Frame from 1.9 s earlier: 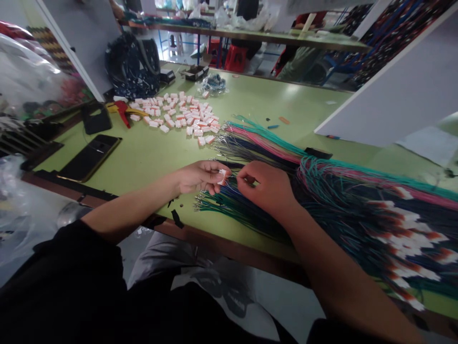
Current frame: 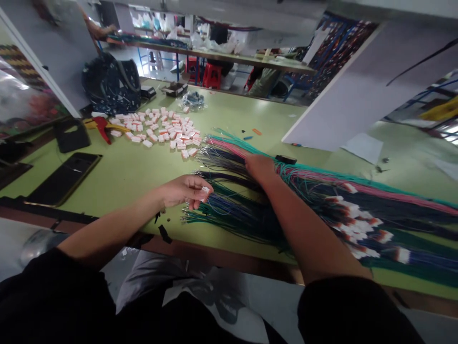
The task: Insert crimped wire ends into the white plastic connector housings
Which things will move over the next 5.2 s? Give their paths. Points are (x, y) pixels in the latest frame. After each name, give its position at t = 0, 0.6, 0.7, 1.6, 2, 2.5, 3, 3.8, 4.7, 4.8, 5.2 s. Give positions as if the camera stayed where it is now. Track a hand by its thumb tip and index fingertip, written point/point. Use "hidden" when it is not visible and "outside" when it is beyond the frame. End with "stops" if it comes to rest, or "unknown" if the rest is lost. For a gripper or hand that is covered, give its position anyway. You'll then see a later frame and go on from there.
white connector housing: (205, 192) (204, 184) (205, 182) (209, 183) (209, 184) (211, 183) (212, 186) (211, 185) (210, 182) stops
gray crimped wire: hidden (236, 161) (220, 178) (219, 185) (219, 186) (218, 185) (217, 187) (219, 186) hidden hidden hidden
pink crimped wire: hidden hidden hidden hidden hidden hidden hidden hidden (281, 147) (276, 146) (261, 174)
left hand: (208, 196)/(211, 192) (209, 188)/(210, 182) (208, 188)/(211, 181) (212, 189)/(214, 182) (213, 189)/(216, 182) (214, 189)/(217, 182) (215, 192)/(218, 185) (216, 192)/(218, 186) (215, 186)/(217, 182) (215, 185)/(217, 182) (214, 185)/(214, 179)

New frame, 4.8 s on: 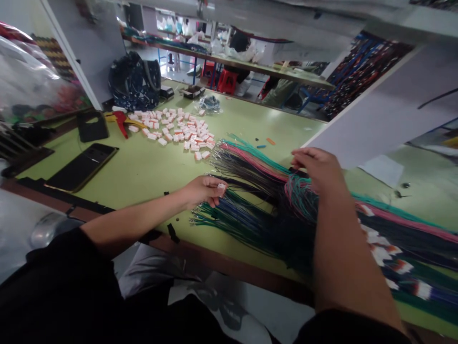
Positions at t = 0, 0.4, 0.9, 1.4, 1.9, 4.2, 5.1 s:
pink crimped wire: (292, 159) (276, 186) (276, 187) (277, 189) (274, 190) hidden hidden
left hand: (226, 191)/(228, 188) (225, 191)/(225, 185) (224, 191)/(225, 185) (227, 190)/(226, 187) (226, 191)/(222, 191) (222, 186)/(219, 181) (230, 195)/(228, 189)
right hand: (291, 155)/(286, 158) (236, 186)/(231, 189) (237, 187)/(234, 193) (237, 188)/(236, 194) (230, 189)/(229, 196) unknown

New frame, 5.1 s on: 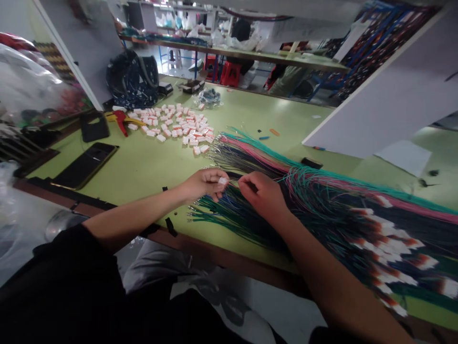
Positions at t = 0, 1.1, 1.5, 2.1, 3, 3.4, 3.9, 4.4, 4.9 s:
white connector housing: (223, 181) (224, 184) (224, 186) (237, 171) (306, 165) (305, 168) (304, 171) (291, 163) (295, 161)
black tape roll: (311, 164) (311, 164) (311, 164) (311, 164) (311, 164) (311, 164) (311, 164) (306, 163) (289, 177)
left hand: (228, 188)/(226, 182) (227, 190)/(227, 184) (229, 191)/(227, 186) (239, 173)/(239, 167) (294, 184)/(292, 193) (290, 186)/(298, 182) (285, 184)/(290, 186) (280, 178)/(282, 176) (281, 176)/(283, 174)
right hand: (241, 182)/(239, 187) (236, 188)/(235, 192) (234, 184)/(231, 189) (237, 189)/(241, 199) (317, 159)/(308, 159) (303, 163)/(300, 171) (320, 152)/(312, 157) (319, 153)/(308, 163) (299, 172)/(293, 179)

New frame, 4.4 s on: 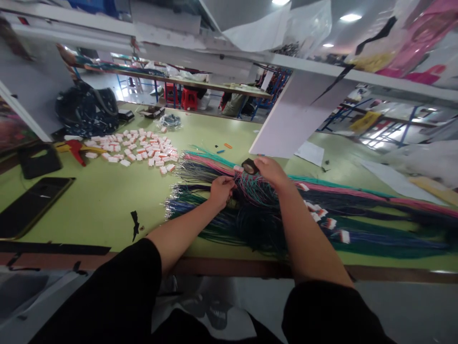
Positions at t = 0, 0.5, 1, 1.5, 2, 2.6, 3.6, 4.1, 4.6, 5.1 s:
white connector housing: (238, 169) (240, 167) (245, 167) (244, 164) (247, 166) (259, 167) (246, 168) (224, 163) hidden hidden
black tape roll: (250, 167) (239, 180) (240, 180) (238, 179) (239, 166) hidden (237, 181) (228, 185) (286, 193) (333, 213)
left hand: (234, 182)/(235, 180) (234, 180)/(234, 178) (235, 182)/(241, 181) (236, 174)/(237, 177) (239, 176)/(236, 180) (245, 179)/(240, 176) (237, 177)/(235, 176) (226, 170)/(225, 177) (252, 191)/(254, 189) (278, 228)/(279, 207)
right hand: (255, 159)/(251, 167) (244, 175)/(243, 181) (244, 177)/(241, 181) (240, 179)/(235, 176) (242, 175)/(236, 178) unknown

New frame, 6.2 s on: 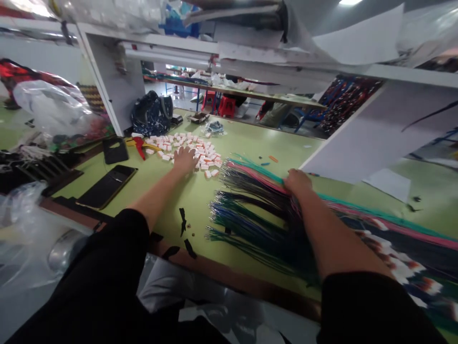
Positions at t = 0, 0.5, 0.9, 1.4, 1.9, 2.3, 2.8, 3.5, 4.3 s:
white connector housing: hidden hidden hidden (186, 199) (226, 204) (226, 210) (227, 211) (227, 217) (225, 213)
handful of white connector housings: hidden (205, 172) (188, 186) stops
left hand: (197, 157)/(196, 151) (207, 171)/(208, 165) (181, 185)/(183, 178) (186, 208)/(193, 194) (226, 205)/(230, 203) (220, 210)/(230, 207) (227, 214)/(233, 207) (229, 219)/(229, 217) (225, 215)/(226, 211)
right hand: (285, 178)/(287, 173) (257, 210)/(249, 209) (228, 236)/(225, 240) (239, 223)/(239, 223) (237, 215)/(235, 217) (239, 220)/(237, 225) (238, 221)/(236, 228) (230, 222)/(227, 230) (239, 217)/(236, 220)

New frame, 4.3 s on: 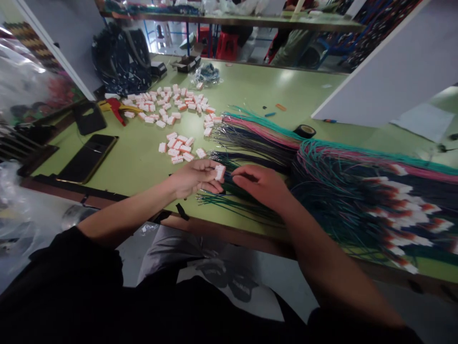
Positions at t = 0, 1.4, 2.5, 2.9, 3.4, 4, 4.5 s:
white connector housing: (220, 173) (218, 187) (221, 183) (220, 185) (222, 187) (223, 186) (211, 194)
blue crimped wire: (231, 176) (225, 182) (230, 184) (229, 186) (229, 187) (229, 188) hidden
left hand: (220, 175)/(221, 171) (217, 189)/(225, 181) (223, 182)/(230, 180) (221, 182)/(227, 182) (223, 182)/(228, 185) (225, 184)/(230, 183) (213, 198)/(220, 193)
right hand: (236, 175)/(234, 179) (229, 181)/(225, 183) (234, 185)/(233, 197) (233, 186)/(231, 196) (231, 188)/(230, 197) (229, 190)/(225, 194) (257, 177)/(254, 177)

